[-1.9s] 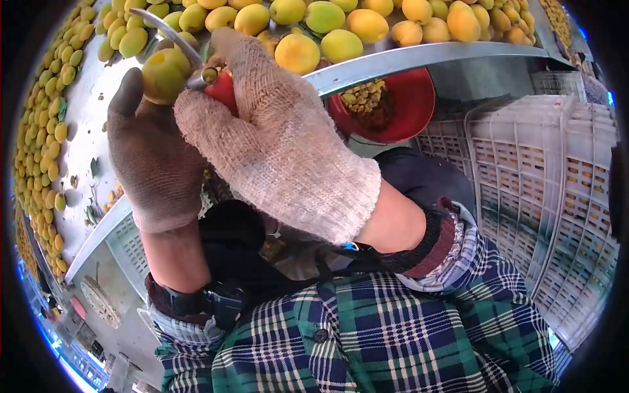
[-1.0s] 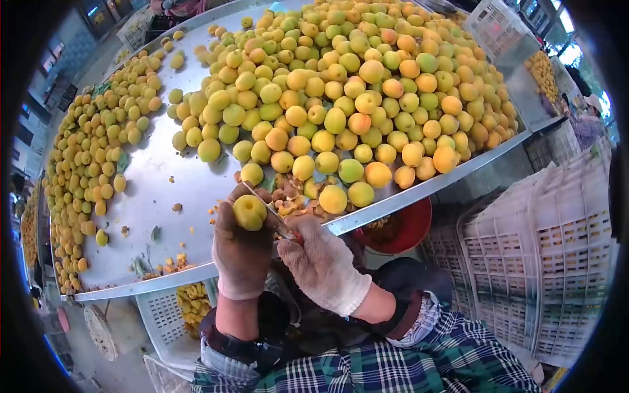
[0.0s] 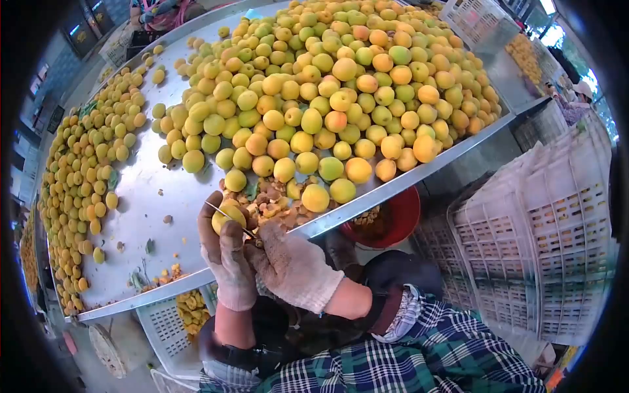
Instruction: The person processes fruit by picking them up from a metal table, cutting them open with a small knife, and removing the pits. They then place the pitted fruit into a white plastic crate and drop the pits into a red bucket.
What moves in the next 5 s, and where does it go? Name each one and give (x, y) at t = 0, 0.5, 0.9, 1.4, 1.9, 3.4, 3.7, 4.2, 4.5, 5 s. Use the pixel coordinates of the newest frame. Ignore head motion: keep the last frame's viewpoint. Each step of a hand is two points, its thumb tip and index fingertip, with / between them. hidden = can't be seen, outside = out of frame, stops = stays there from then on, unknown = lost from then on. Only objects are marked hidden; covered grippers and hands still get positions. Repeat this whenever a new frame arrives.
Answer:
red-handled curved knife: (248, 232) (249, 235) (254, 241) (262, 239) (261, 233) (271, 238) (259, 245) (276, 248) (277, 249) (281, 244)
yellow-green apricot: (228, 219) (230, 225) (235, 230) (246, 224) (242, 222) (268, 235) (268, 240) (274, 243) (280, 247) (260, 232)
left hand: (223, 221)/(225, 197) (237, 236)/(228, 202) (241, 242)/(238, 213) (243, 226)/(251, 211) (252, 225)/(237, 199) (287, 235)/(273, 221) (288, 245)/(271, 226) (293, 246)/(276, 229) (298, 252)/(283, 231) (232, 223)/(267, 211)
right hand: (252, 257)/(260, 233) (250, 256)/(259, 232) (255, 258)/(266, 236) (262, 256)/(275, 242) (261, 252)/(273, 238) (273, 247)/(278, 228) (274, 241)/(279, 234) (278, 253)/(281, 232) (284, 255)/(277, 235) (284, 247)/(288, 222)

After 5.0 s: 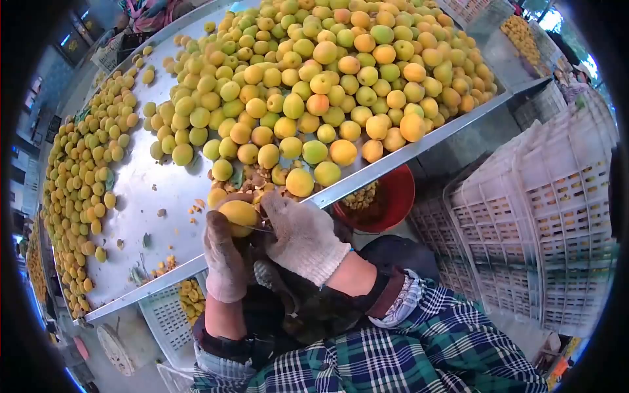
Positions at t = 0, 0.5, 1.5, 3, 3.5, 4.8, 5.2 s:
red-handled curved knife: (263, 230) (252, 227) (260, 230) (255, 231) (256, 225) (273, 227) (279, 184)
yellow-green apricot: (237, 217) (256, 221) (243, 219) (239, 222) (253, 218) (233, 208) (260, 218)
left hand: (206, 209)/(245, 196) (274, 226)/(264, 206) (212, 207)/(253, 199) (212, 207)/(244, 198) (237, 210)/(252, 199) (237, 208)/(227, 190) (263, 231)/(248, 191)
right hand: (266, 232)/(269, 207) (269, 230)/(271, 212) (267, 228)/(266, 212) (265, 230)/(266, 226) (273, 220)/(272, 211) (282, 227)/(287, 217) (256, 197)/(274, 203)

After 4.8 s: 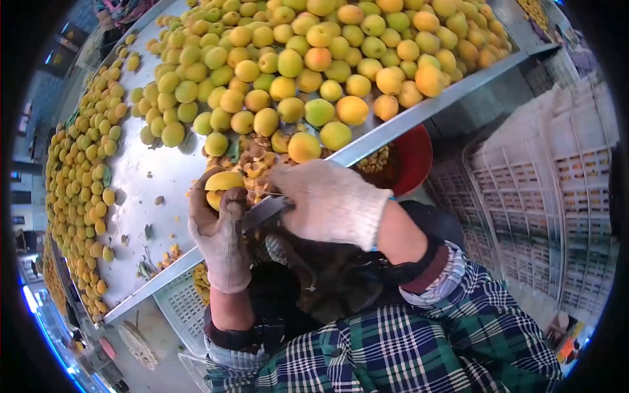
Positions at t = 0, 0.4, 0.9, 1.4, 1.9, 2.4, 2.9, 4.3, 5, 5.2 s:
red-handled curved knife: (275, 205) (276, 154) (275, 192) (289, 190) (316, 181) (316, 174) (299, 194) (331, 191) (143, 285) (182, 227)
yellow-green apricot: (225, 189) (257, 198) (249, 211) (246, 198) (225, 193) (167, 222) (132, 246) (147, 234) outside (160, 318)
yellow apricot half: hidden hidden (270, 210) (280, 219) (299, 162) (305, 134) hidden (319, 133) (154, 320) hidden
left hand: (228, 190)/(218, 168) (264, 211)/(238, 167) (275, 221)/(237, 177) (229, 207)/(250, 175) (196, 184)/(243, 163) (146, 220)/(167, 192) (126, 237)/(140, 210) (131, 236)/(152, 215) (166, 379)/outside (133, 298)/(144, 293)
right hand: (286, 204)/(291, 191) (247, 175)/(273, 177) (255, 176)/(245, 199) (260, 208)/(253, 199) (307, 124)/(284, 153) (319, 103)/(294, 124) (353, 117)/(319, 138) (319, 102)/(299, 131) (134, 296)/(149, 280) (175, 249)/(178, 223)

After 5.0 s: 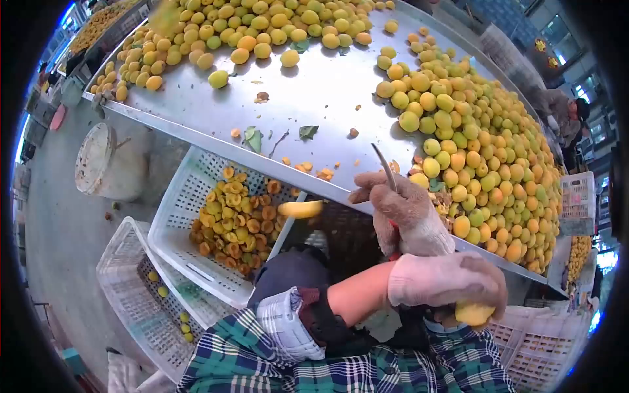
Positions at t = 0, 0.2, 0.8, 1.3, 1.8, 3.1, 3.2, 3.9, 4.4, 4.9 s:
red-handled curved knife: (393, 192) (440, 200) (540, 311) (497, 308) (488, 306) (528, 331) (540, 329) (552, 320) (551, 257) (535, 223)
yellow-green apricot: (475, 312) (469, 245) (486, 277) (489, 285) (493, 303) (489, 299) (485, 307) (481, 302) (480, 257) (479, 229)
left hand: (494, 286)/(489, 312) (476, 220)/(488, 229) (497, 253)/(495, 257) (496, 267)/(505, 267) (511, 282)/(503, 285) (505, 284)/(501, 276) (502, 289)/(498, 288) (496, 276)/(492, 287) (492, 237)/(487, 245) (481, 234)/(484, 221)
right hand: (377, 185)/(366, 185) (419, 202)/(418, 187) (554, 302)/(546, 293) (497, 315)/(483, 315) (486, 317)/(477, 307) (546, 321)/(544, 304) (555, 324)/(555, 305) (561, 309)/(556, 302) (555, 242)/(548, 235) (538, 210)/(527, 202)

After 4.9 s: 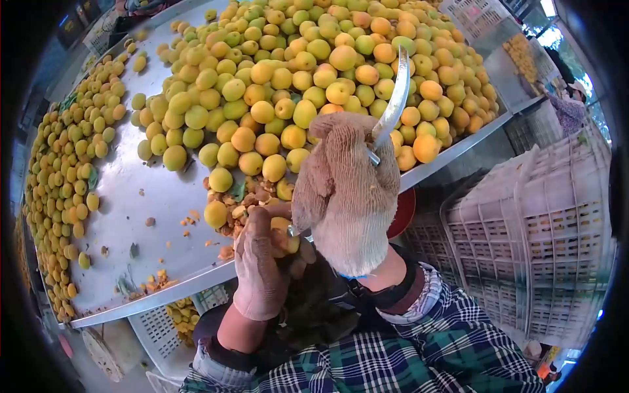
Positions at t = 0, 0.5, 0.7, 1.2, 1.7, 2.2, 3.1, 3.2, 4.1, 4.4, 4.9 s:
red-handled curved knife: (371, 147) (407, 171) (426, 184) (405, 179) (366, 169) (351, 174) (360, 185) (364, 187) (355, 188) (374, 178) (249, 245)
yellow-green apricot: (282, 236) (306, 249) (309, 253) (310, 246) (316, 264) (311, 272) (307, 271) (309, 266) (309, 277) (269, 241) (244, 227)
left hand: (292, 239)/(291, 211) (324, 247)/(300, 211) (317, 243)/(307, 217) (297, 232)/(308, 219) (302, 247)/(318, 234) (318, 282)/(321, 250) (297, 233)/(323, 233) (294, 230)/(324, 232) (292, 234)/(326, 248) (224, 215)/(275, 215) (224, 221)/(246, 199)
right hand: (348, 126)/(323, 126) (324, 196)/(341, 161) (334, 210)/(358, 172) (326, 209)/(344, 170) (380, 147)/(326, 174) (368, 169)/(317, 205) (384, 149)/(338, 189) (382, 150)/(338, 189) (370, 147)/(337, 184) (370, 148)/(354, 176) (256, 251)/(258, 232)

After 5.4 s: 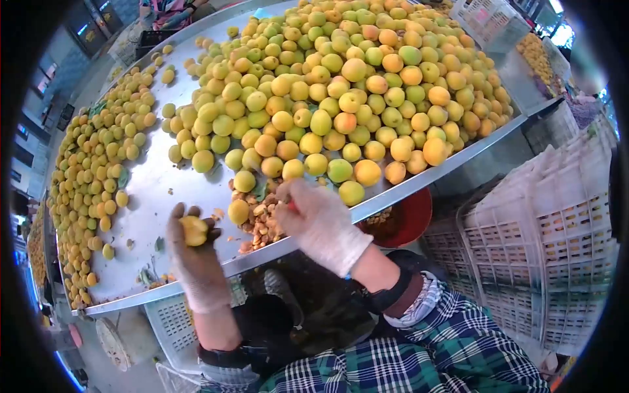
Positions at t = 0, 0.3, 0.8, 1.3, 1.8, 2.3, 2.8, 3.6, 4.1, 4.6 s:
red-handled curved knife: (293, 204) (350, 148) (381, 135) (355, 143) (319, 123) (317, 118) (331, 117) (351, 98) (314, 140) (340, 232)
yellow-green apricot: (193, 231) (131, 307) hidden hidden hidden hidden hidden hidden hidden hidden
pair of green apricots: hidden hidden hidden hidden (225, 154) (208, 176) (168, 199) (156, 226) outside outside
left hand: (171, 221)/(181, 203) (118, 302)/(117, 291) (142, 282)/(137, 272) (251, 188)/(232, 178) (226, 166)/(228, 139) (205, 158)/(213, 153) (156, 180)/(163, 171) (143, 199)/(151, 194) outside outside
right hand: (283, 207)/(288, 194) (329, 153)/(328, 151) (366, 140)/(363, 131) (347, 151)/(350, 137) (316, 128)/(320, 116) (310, 125)/(316, 114) (319, 122)/(323, 114) (343, 112)/(340, 108) (305, 153)/(303, 141) (325, 212)/(321, 203)

